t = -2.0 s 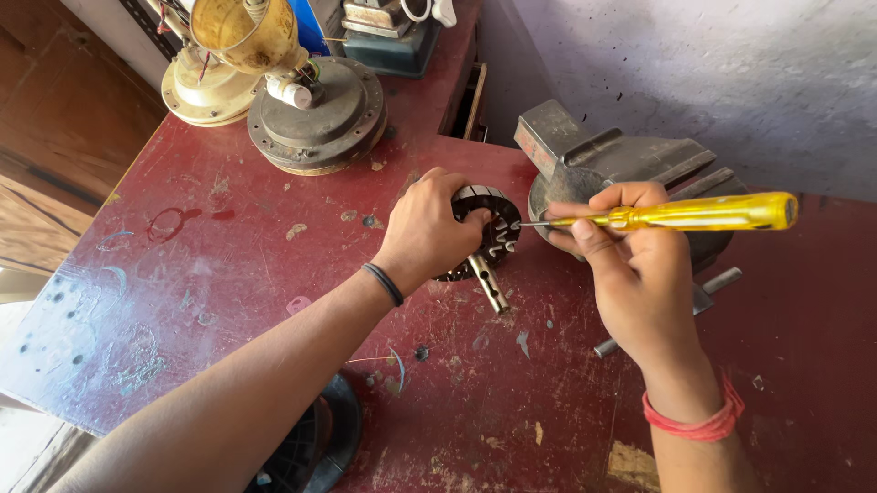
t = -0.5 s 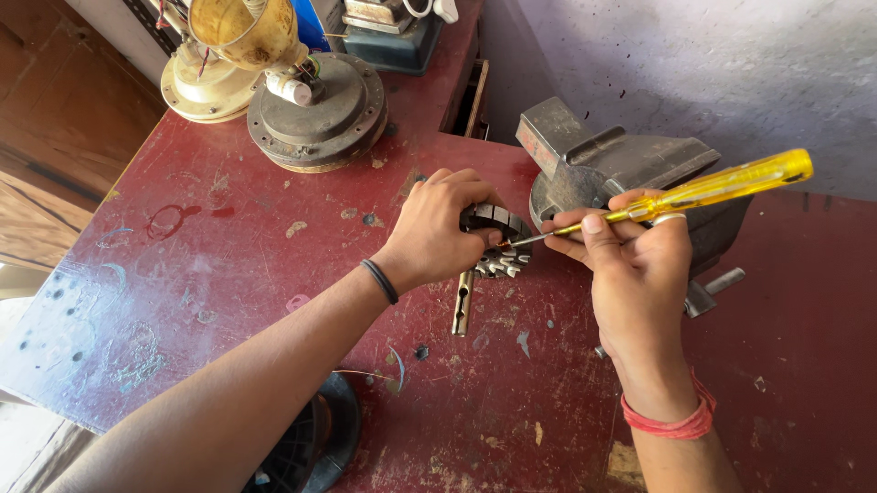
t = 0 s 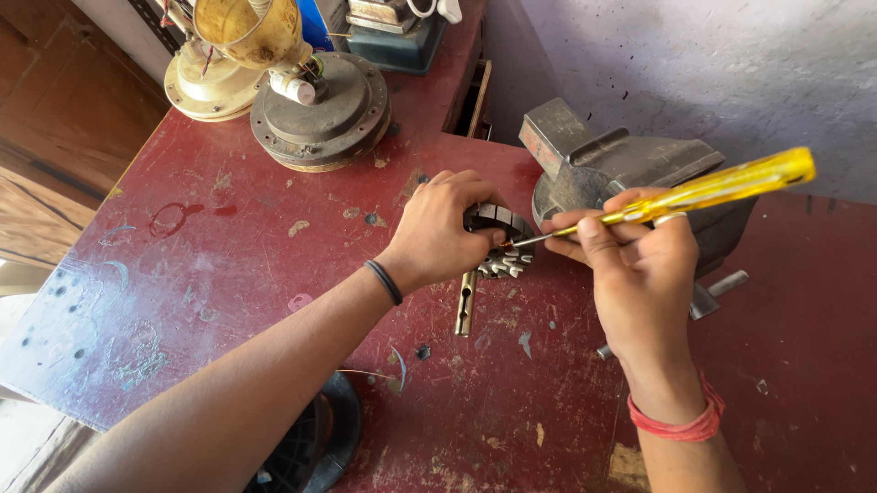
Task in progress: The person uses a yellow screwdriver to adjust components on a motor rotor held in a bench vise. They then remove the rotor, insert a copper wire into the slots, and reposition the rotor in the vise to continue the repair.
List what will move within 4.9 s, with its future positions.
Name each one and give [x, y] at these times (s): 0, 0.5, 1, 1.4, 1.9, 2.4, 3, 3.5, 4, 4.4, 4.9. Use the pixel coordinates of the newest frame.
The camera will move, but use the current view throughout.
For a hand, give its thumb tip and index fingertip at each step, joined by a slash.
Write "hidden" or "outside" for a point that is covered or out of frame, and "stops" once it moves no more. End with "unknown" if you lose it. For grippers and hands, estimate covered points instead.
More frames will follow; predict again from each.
yellow screwdriver: [682, 197] [668, 207] [665, 205] [664, 219] [660, 208] [667, 208] [669, 212] [667, 209] [670, 204] [645, 232] [732, 172]
left hand: [500, 239]/[499, 218] [500, 240]/[490, 213] [502, 243]/[494, 220] [495, 229]/[480, 209] [502, 246]/[496, 226] [496, 231]/[485, 216] [494, 233]/[486, 217] [497, 237]/[500, 209] [501, 241]/[508, 210] [499, 241]/[506, 209] [507, 255]/[510, 216]
right hand: [590, 219]/[609, 203] [576, 223]/[596, 208] [570, 228]/[580, 215] [574, 222]/[588, 216] [568, 233]/[576, 219] [580, 221]/[595, 210] [576, 225]/[586, 215] [581, 223]/[582, 218] [582, 219]/[598, 207] [552, 236]/[561, 230] [631, 223]/[644, 196]

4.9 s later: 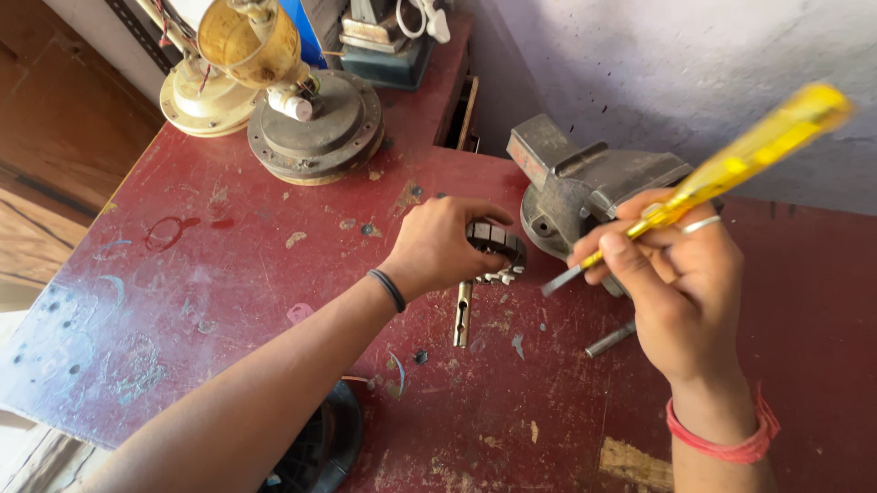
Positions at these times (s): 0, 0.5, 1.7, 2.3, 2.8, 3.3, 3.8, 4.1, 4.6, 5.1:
yellow screwdriver: [699, 188] [614, 421] [532, 439] stops
round slotted motor rotor with shaft: [485, 252] [480, 258] [465, 245] [469, 245] stops
left hand: [502, 264]/[503, 227] [488, 273]/[508, 216] [482, 244]/[492, 211] [471, 243]/[493, 216] [471, 249]/[490, 222] [471, 248]/[495, 218] [470, 252]/[488, 216] stops
right hand: [614, 233]/[624, 208] [642, 469]/[642, 442] [478, 275]/[495, 240] [483, 269]/[495, 246] [490, 257]/[494, 251] [490, 265]/[496, 251] [499, 258]/[501, 253] stops

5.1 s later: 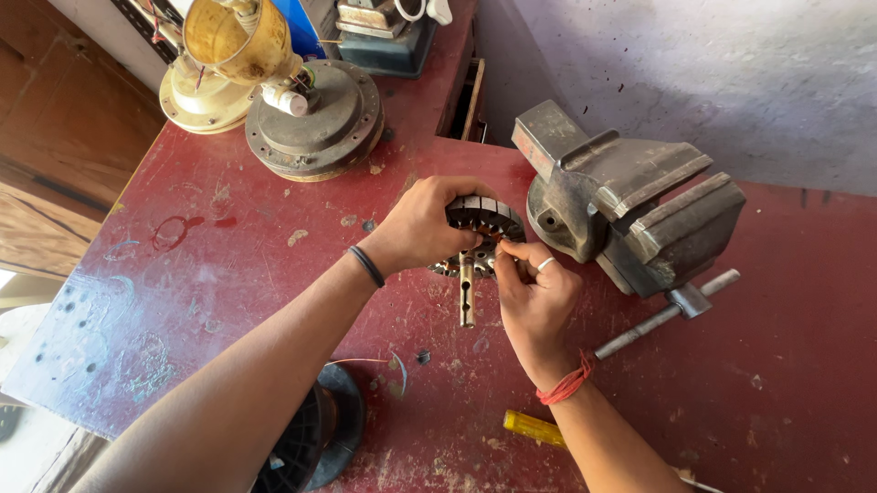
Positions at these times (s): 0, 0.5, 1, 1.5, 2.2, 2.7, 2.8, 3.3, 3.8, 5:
left hand: [475, 243]/[493, 203] [477, 239]/[493, 202] [476, 242]/[492, 203] [482, 240]/[488, 205] [474, 241]/[492, 203] [475, 230]/[495, 208] [484, 234]/[496, 209] [489, 237]/[495, 215] [486, 239]/[492, 218] [462, 219]/[481, 221]
right hand: [499, 250]/[502, 245] [500, 246]/[502, 236] [499, 244]/[497, 235] [504, 250]/[504, 240] [505, 248]/[505, 239] [503, 244]/[504, 239] [501, 244]/[502, 241] [503, 241]/[520, 229] [504, 243]/[504, 227] [510, 260]/[508, 236]

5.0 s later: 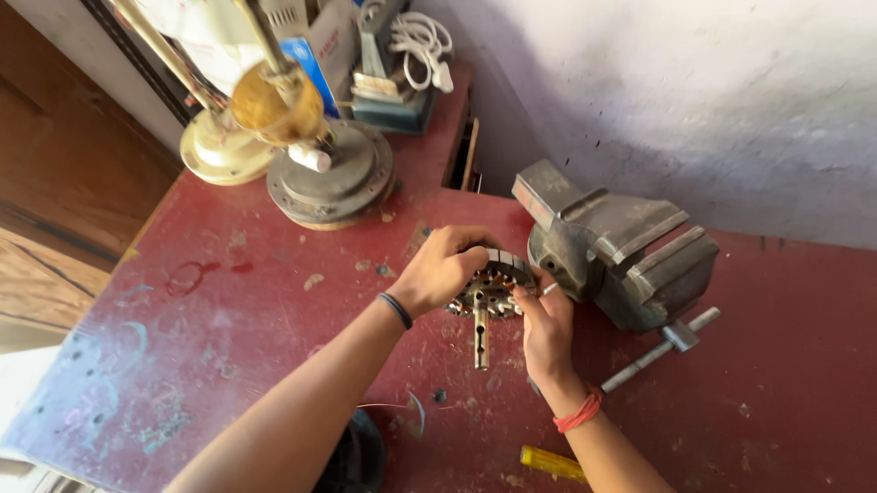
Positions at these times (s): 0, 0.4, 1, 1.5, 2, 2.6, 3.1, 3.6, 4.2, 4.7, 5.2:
round slotted motor rotor with shaft: [488, 283] [494, 292] [496, 350] [477, 365] [454, 348] [449, 353] [441, 358] [413, 368] [414, 373] [411, 374] [406, 377]
grey metal bench vise: [614, 246] [614, 246] [614, 246] [598, 236] [623, 251] [628, 260] [632, 269] [624, 253] stops
left hand: [480, 257]/[494, 258] [489, 248]/[490, 247] [504, 284]/[523, 300] [502, 313]/[527, 321] [471, 311]/[521, 305] [478, 329]/[517, 315] [478, 327]/[515, 313] [441, 354]/[487, 310] [470, 356]/[495, 280] [479, 323]/[508, 278] [476, 359]/[490, 306]
right hand: [518, 292]/[513, 270] [519, 308]/[524, 274] [503, 395]/[525, 340] [708, 294]/[721, 281] [667, 346]/[664, 337] [747, 386]/[744, 380] [719, 338]/[743, 316] [502, 326]/[495, 329] [632, 380]/[637, 365] [645, 377]/[648, 361] [741, 387]/[749, 380]

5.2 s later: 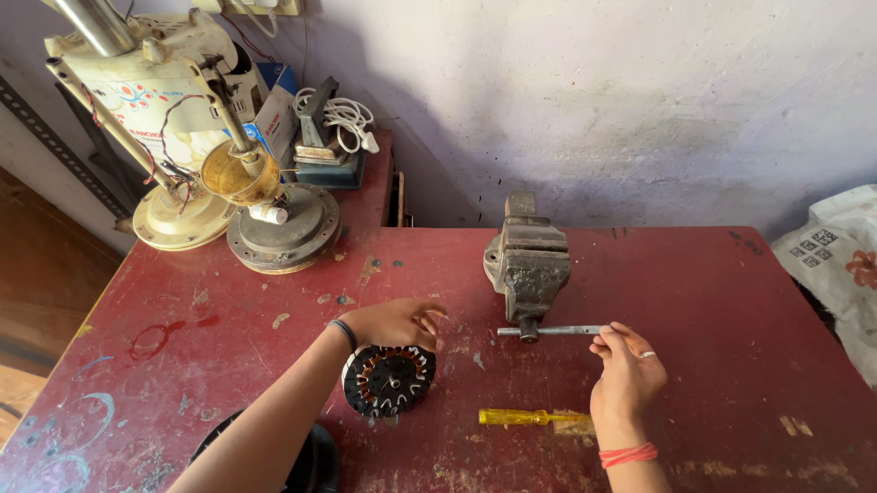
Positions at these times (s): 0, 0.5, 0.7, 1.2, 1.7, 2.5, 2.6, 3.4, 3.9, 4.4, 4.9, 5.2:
left hand: [441, 348]/[444, 313] [429, 300]/[434, 313] [409, 313]/[418, 312] [412, 329]/[424, 315] [425, 336]/[440, 320] [427, 333]/[437, 324] [429, 333]/[435, 323] [441, 337]/[458, 314] [434, 331]/[442, 321] [435, 334]/[439, 321] [430, 323]/[440, 321] [414, 318]/[428, 312]
right hand: [612, 332]/[615, 326] [614, 303]/[615, 290] [483, 317]/[472, 299] [512, 340]/[516, 335] [527, 334]/[534, 337] [512, 341]/[514, 334] [541, 349]/[543, 334] [456, 355]/[459, 335] [477, 341]/[478, 333] [519, 331]/[578, 309] [621, 315]/[616, 304] [470, 329]/[471, 293]

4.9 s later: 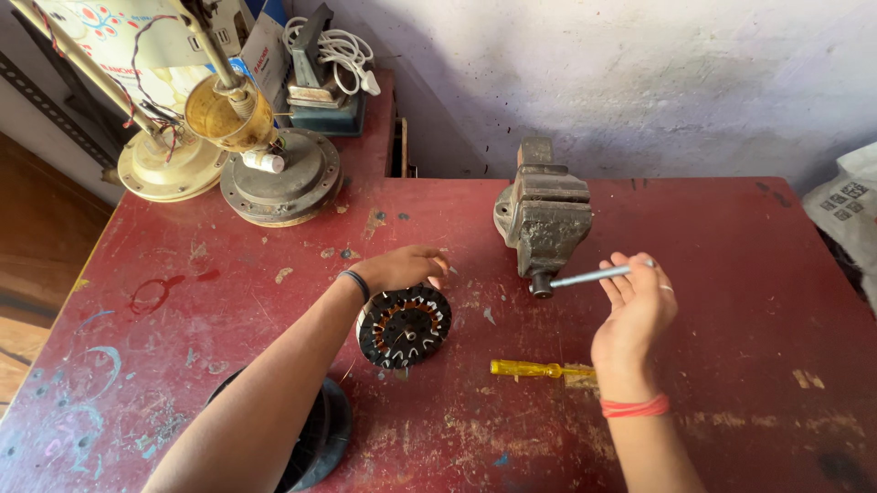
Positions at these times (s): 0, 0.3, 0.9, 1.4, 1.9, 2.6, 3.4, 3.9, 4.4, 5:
round slotted motor rotor with shaft: [404, 326] [401, 326] [401, 322] [404, 321] [400, 326] [406, 318] [406, 318] [409, 312] [461, 310] [513, 283]
grey metal bench vise: [547, 211] [544, 211] [536, 197] [530, 206] [506, 223] [522, 217] [463, 219] [455, 216] stops
left hand: [439, 273]/[449, 271] [423, 268]/[436, 262] [424, 272]/[434, 264] [425, 270]/[434, 262] [425, 266]/[438, 273] [451, 257]/[451, 176] [396, 254]/[394, 215] [365, 319]/[373, 297] [476, 268]/[467, 259] [497, 288]/[480, 279]
right hand: [639, 262]/[634, 253] [483, 277]/[484, 241] [501, 216]/[561, 172] [527, 235]/[557, 179] [564, 252]/[531, 193] [570, 259]/[612, 214] [497, 236]/[527, 197] [436, 302]/[441, 271] [492, 324]/[492, 291] [517, 311]/[512, 276]

